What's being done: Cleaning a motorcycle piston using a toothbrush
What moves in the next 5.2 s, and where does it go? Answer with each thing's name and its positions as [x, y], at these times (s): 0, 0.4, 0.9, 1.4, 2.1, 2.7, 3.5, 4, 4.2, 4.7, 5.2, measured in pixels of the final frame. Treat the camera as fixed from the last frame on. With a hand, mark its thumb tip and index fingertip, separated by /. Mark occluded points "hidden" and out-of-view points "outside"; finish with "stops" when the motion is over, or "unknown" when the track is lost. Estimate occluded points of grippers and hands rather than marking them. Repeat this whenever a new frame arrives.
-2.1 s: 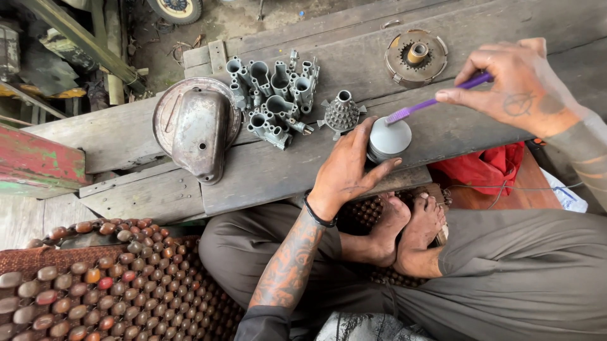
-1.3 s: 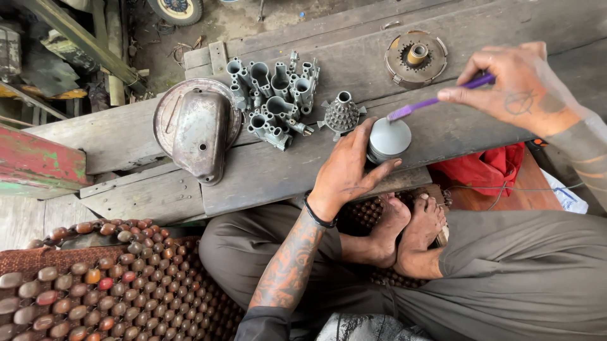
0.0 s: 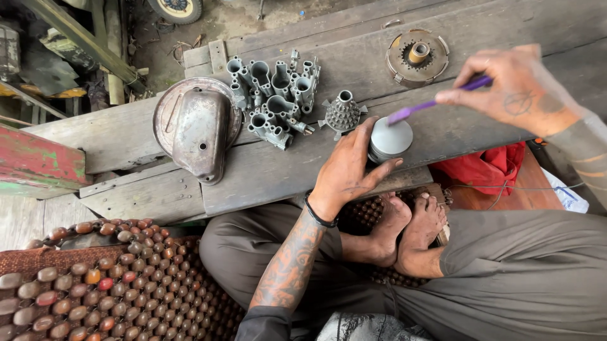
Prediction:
purple toothbrush: [432, 103] [428, 114] [433, 104] [432, 100] [423, 121] [427, 112] [425, 113] [423, 117] [422, 119] [425, 113] [430, 102]
right hand: [440, 104]/[464, 96] [438, 108]/[463, 100] [440, 104]/[467, 97] [437, 105]/[461, 98] [432, 119]/[454, 111] [436, 109]/[459, 100] [434, 110]/[456, 102] [434, 112]/[454, 103] [434, 110]/[451, 103] [435, 108]/[453, 103] [437, 103]/[455, 97]

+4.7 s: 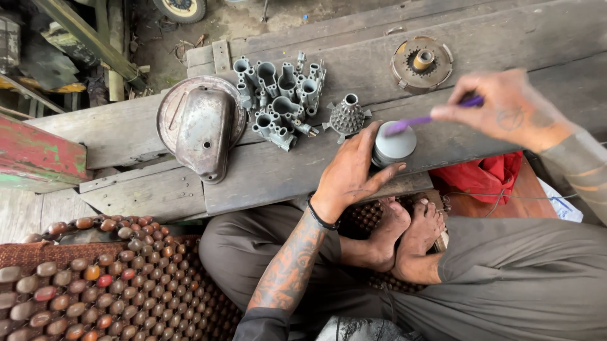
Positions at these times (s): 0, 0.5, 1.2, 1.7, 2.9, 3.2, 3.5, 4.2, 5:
purple toothbrush: [430, 118] [436, 108] [427, 124] [426, 126] [433, 113] [435, 109] [437, 107] [428, 120] [429, 126]

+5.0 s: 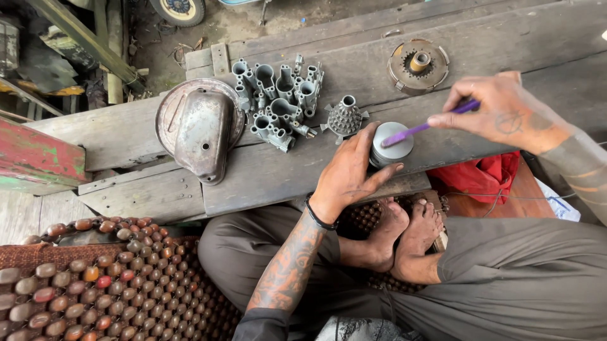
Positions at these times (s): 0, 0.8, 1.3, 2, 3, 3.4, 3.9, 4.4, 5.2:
purple toothbrush: [427, 126] [426, 124] [432, 115] [425, 126] [430, 115] [426, 123] stops

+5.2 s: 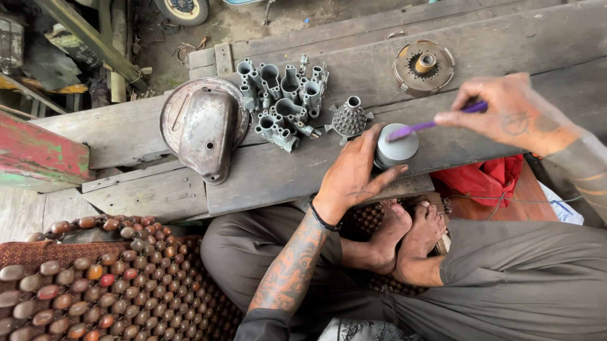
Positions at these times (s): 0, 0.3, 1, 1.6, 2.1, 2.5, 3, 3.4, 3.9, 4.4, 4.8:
purple toothbrush: [433, 124] [431, 125] [442, 107] [439, 119] [442, 109] [433, 126] [434, 124] [436, 122] [433, 127] [435, 124] [436, 119]

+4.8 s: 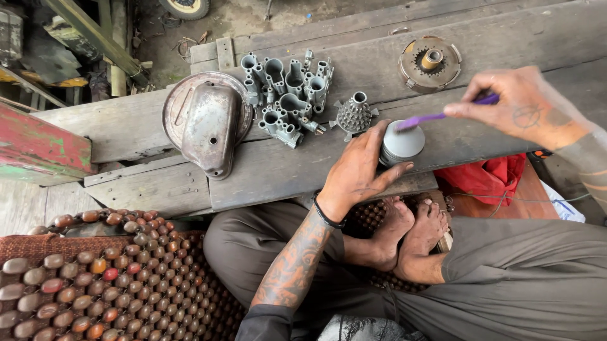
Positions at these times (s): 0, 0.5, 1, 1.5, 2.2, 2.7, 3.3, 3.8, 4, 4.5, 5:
purple toothbrush: [443, 116] [438, 125] [441, 120] [448, 108] [438, 127] [440, 123] [435, 126] [441, 118] [444, 108] [441, 119] [436, 128]
right hand: [454, 112]/[471, 109] [452, 119]/[467, 114] [454, 113]/[472, 114] [457, 109]/[475, 109] [450, 122]/[467, 117] [451, 117]/[467, 114] [448, 120]/[465, 119] [453, 113]/[470, 112] [453, 110]/[470, 109] [451, 117]/[466, 114] [448, 121]/[463, 121]

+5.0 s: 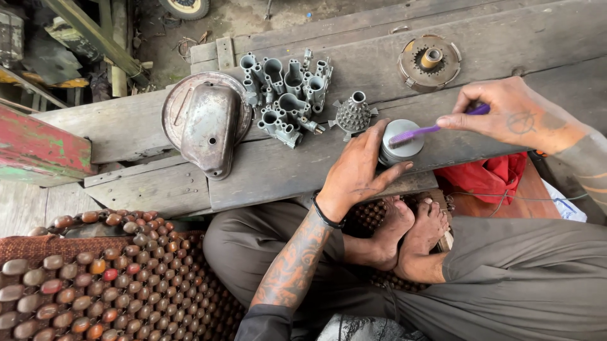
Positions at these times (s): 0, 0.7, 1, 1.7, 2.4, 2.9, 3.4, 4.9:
purple toothbrush: [436, 128] [444, 108] [442, 112] [433, 132] [443, 112] [440, 118] [433, 130] [442, 116]
right hand: [449, 121]/[464, 121] [454, 108]/[470, 108] [451, 112]/[470, 108] [444, 126]/[460, 124] [452, 113]/[468, 115] [448, 119]/[464, 119] [446, 125]/[464, 119] [452, 116]/[471, 112]

